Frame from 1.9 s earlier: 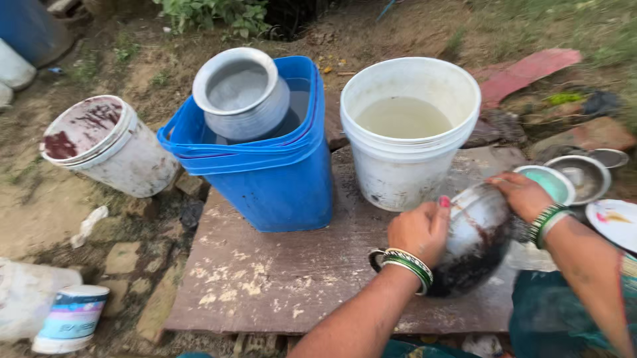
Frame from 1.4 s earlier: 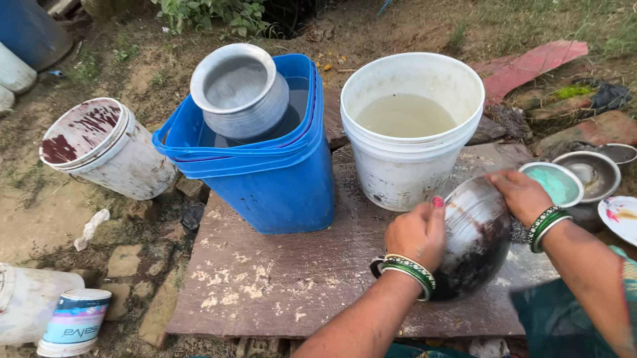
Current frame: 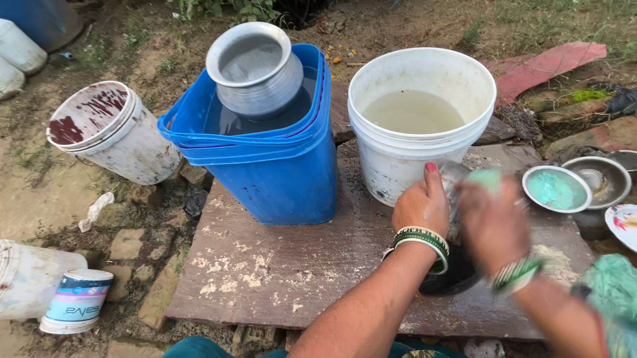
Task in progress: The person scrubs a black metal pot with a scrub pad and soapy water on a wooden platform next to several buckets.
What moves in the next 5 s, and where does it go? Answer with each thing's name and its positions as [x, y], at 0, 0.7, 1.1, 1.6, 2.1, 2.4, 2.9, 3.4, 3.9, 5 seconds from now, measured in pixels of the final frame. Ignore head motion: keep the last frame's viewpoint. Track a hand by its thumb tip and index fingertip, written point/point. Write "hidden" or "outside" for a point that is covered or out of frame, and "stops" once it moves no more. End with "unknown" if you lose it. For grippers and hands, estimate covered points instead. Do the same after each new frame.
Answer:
black metal pot: [453, 234] [452, 238] [468, 229] [468, 237] [478, 235] [468, 244] [474, 232] [481, 227] [484, 224] [477, 225]
green scrub pad: [485, 181] [473, 178] [504, 164] [508, 169] [518, 169] [484, 165] [515, 167] [523, 173] [526, 165] [499, 147]
left hand: [433, 163]/[439, 195] [443, 163]/[443, 189] [443, 171]/[446, 197] [454, 185]/[449, 200] [466, 191]/[456, 203] [464, 177]/[459, 201] [456, 188]/[451, 201] [459, 177]/[453, 196] [459, 180]/[450, 199] [463, 171]/[457, 194]
right hand: [470, 205]/[467, 194] [460, 199]/[461, 184] [486, 163]/[490, 158] [493, 170]/[488, 169] [501, 172]/[493, 169] [477, 191]/[477, 177] [500, 170]/[492, 166] [508, 172]/[504, 168] [503, 168]/[498, 164] [483, 167]/[481, 158]

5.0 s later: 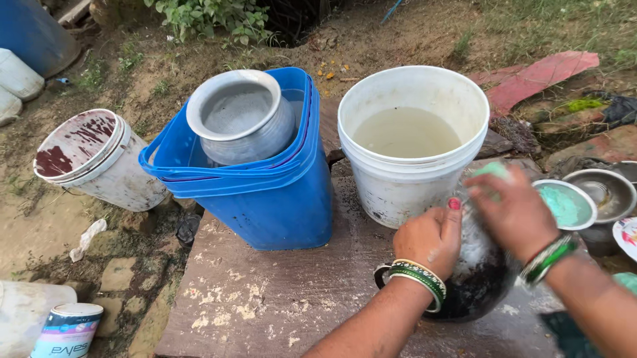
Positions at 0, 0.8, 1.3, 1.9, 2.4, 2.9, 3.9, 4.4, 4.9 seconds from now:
black metal pot: [473, 259] [482, 257] [477, 267] [470, 256] [459, 260] [451, 260] [447, 240] [419, 258] [412, 259]
green scrub pad: [492, 176] [521, 201] [516, 196] [495, 184] [476, 174] [477, 171] [479, 163] [429, 185] [418, 194]
left hand: [455, 205]/[451, 226] [457, 207]/[449, 224] [460, 218]/[457, 233] [445, 205]/[444, 222] [435, 200]/[437, 221] [398, 222]/[402, 238] [429, 163]/[421, 151] [401, 194]/[376, 202] [376, 168]/[362, 186]
right hand: [477, 196]/[475, 187] [505, 201]/[497, 195] [500, 203]/[496, 195] [502, 196]/[495, 187] [456, 196]/[452, 187] [496, 244]/[499, 234] [457, 188]/[455, 163] [410, 205]/[412, 182] [397, 215]/[398, 195]

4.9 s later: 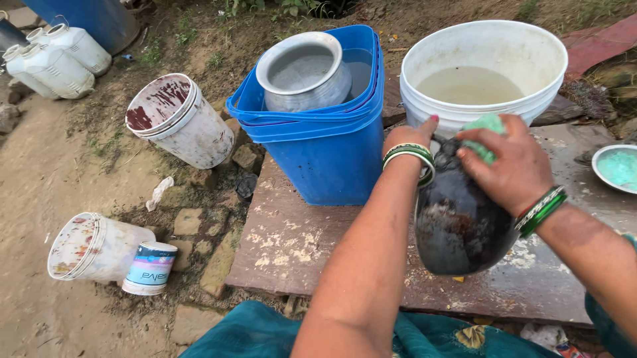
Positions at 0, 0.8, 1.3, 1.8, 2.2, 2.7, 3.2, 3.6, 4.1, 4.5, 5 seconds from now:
black metal pot: [464, 209] [538, 208] [527, 194] [519, 189] [517, 184] [528, 182] [535, 181] [539, 179] [540, 180] [541, 185] [544, 186]
green scrub pad: [484, 134] [590, 158] [588, 150] [539, 139] [543, 126] [553, 125] [562, 118] [571, 118] [581, 131] [571, 120] [581, 132]
left hand: [435, 118]/[416, 139] [523, 221]/[519, 240] [512, 174]/[500, 186] [480, 143]/[487, 164] [488, 138]/[487, 168] [503, 139]/[496, 166] [510, 140]/[501, 168] [516, 139]/[507, 166] [514, 140]/[504, 169] [516, 144]/[507, 172] [522, 146]/[512, 174]
right hand: [460, 155]/[462, 136] [577, 156]/[579, 156] [573, 150]/[573, 145] [518, 156]/[524, 145] [527, 147]/[535, 139] [541, 149]/[548, 140] [545, 119]/[550, 114] [559, 118]/[565, 112] [562, 126]/[570, 125] [550, 120]/[555, 120] [561, 129]/[570, 125]

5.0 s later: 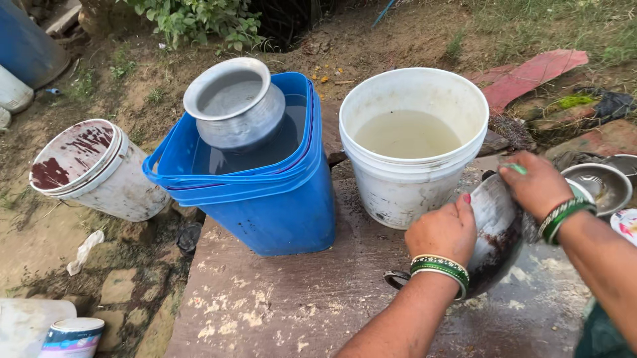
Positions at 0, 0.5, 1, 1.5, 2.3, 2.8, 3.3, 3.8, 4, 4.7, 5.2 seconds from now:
black metal pot: [490, 237] [478, 235] [472, 236] [466, 214] [488, 216] [485, 216] [474, 217] [472, 211] [472, 219] [482, 214] [484, 211]
green scrub pad: [517, 169] [495, 167] [484, 167] [462, 224] [538, 162] [529, 163] [500, 193] [493, 203] [512, 164] [516, 155] [524, 157]
left hand: [464, 196]/[459, 221] [452, 192]/[448, 217] [452, 187]/[449, 214] [435, 171]/[433, 198] [490, 155]/[470, 175] [489, 153]/[470, 172] [479, 156]/[465, 176] [475, 158]/[462, 177] [469, 160]/[456, 180] [475, 154]/[460, 176] [475, 157]/[460, 181]
right hand: [499, 167]/[506, 162] [483, 175]/[491, 167] [472, 190]/[477, 178] [448, 241]/[447, 225] [521, 165]/[529, 165] [506, 171]/[516, 170] [480, 211]/[489, 204] [472, 220]/[478, 210] [500, 161]/[507, 163] [502, 151]/[511, 146] [508, 151]/[516, 148]

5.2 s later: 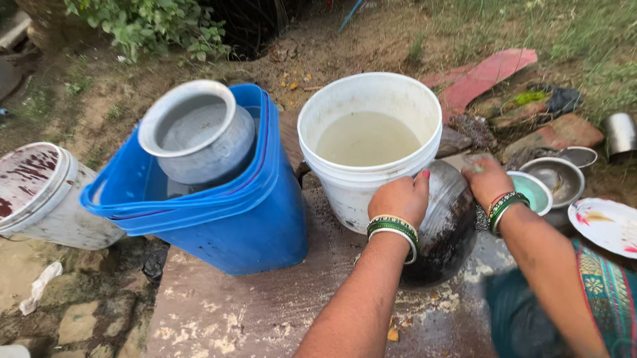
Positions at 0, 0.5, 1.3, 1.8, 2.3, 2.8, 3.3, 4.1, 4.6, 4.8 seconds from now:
black metal pot: [438, 225] [425, 229] [409, 269] [408, 295] [368, 289] [374, 317] [381, 295] [383, 287] [377, 278] [395, 273]
green scrub pad: [477, 168] [480, 181] [437, 188] [424, 189] [372, 351] [404, 232] [407, 208] [415, 194] [410, 184] [439, 210]
left hand: [425, 173]/[416, 196] [407, 185]/[401, 205] [374, 201]/[358, 191] [394, 211]/[381, 215] [301, 228]/[300, 242] [341, 238]/[343, 249] [359, 231]/[357, 249] [356, 225]/[356, 241] [357, 211]/[352, 230] [373, 221]/[363, 243]
right hand: [461, 163]/[469, 159] [466, 183]/[469, 174] [416, 197]/[419, 182] [413, 197]/[419, 181] outside/[345, 355] [390, 248]/[396, 232] [398, 241]/[400, 227] [396, 210]/[402, 199] [399, 201]/[408, 189] [432, 215]/[435, 206]

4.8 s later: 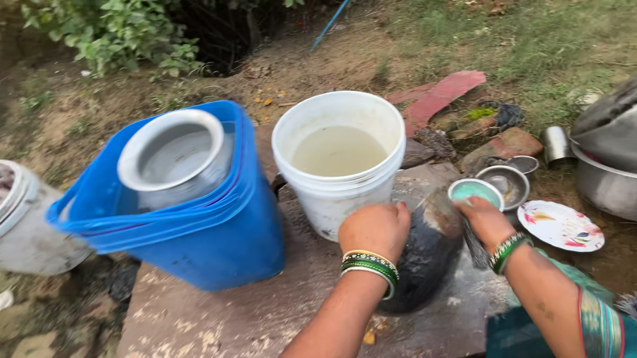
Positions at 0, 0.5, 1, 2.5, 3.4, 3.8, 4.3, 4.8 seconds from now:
black metal pot: [423, 253] [498, 232] [561, 222] [596, 236] [589, 230] [593, 225] [578, 218] [573, 216]
green scrub pad: [465, 202] [531, 211] [620, 223] stops
left hand: [403, 204]/[392, 226] [486, 169]/[465, 190] [554, 158]/[526, 182] [609, 182]/[577, 199] [599, 174]/[565, 190] [599, 169]/[563, 184] [579, 161]/[550, 178] [569, 155]/[540, 176]
right hand: [458, 207]/[461, 198] [508, 252]/[518, 236] [594, 238]/[599, 241] outside outside outside outside outside

